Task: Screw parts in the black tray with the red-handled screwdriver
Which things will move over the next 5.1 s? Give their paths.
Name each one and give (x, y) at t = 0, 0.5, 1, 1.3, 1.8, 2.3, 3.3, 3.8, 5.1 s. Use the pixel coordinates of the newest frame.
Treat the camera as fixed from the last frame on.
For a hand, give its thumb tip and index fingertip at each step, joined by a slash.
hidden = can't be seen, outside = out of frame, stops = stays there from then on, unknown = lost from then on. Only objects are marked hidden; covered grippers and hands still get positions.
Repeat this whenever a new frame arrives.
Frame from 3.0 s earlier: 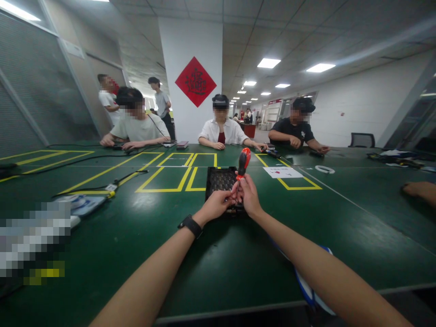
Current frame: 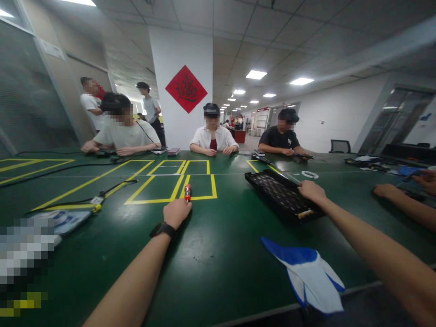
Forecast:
black tray: (282, 194) (321, 212) stops
right hand: (301, 189)/(301, 190) (339, 206)/(338, 208) (338, 217)/(341, 219) (329, 229)/(339, 235) (329, 228)/(339, 233) (329, 228)/(338, 231) (313, 206)/(320, 210) unknown

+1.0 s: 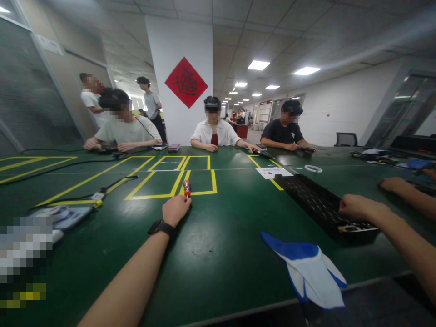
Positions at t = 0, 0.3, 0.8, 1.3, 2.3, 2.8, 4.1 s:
right hand: (340, 212)/(344, 214) (331, 224)/(340, 230) (331, 223)/(341, 228) (330, 224)/(340, 226) (315, 201)/(321, 205) unknown

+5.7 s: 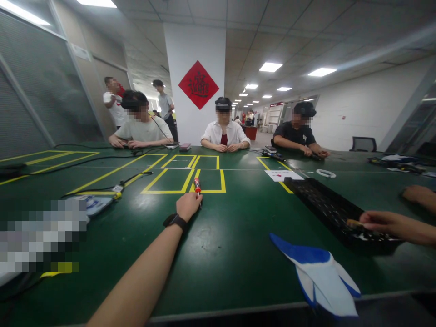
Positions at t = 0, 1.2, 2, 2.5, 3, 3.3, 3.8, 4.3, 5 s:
red-handled screwdriver: (198, 190) (194, 190) (197, 172) (248, 189) (250, 196) stops
black tray: (333, 212) (259, 199) (220, 204) (223, 204) (224, 205) (225, 206) (226, 201) stops
small brass and silver metal part: hidden (222, 199) (222, 199) (222, 199) (224, 197) (222, 191) (221, 217) stops
left hand: (203, 196)/(198, 203) (199, 196)/(195, 201) (205, 185)/(202, 192) (206, 188)/(202, 182) (204, 191)/(205, 186) (205, 193)/(205, 185) stops

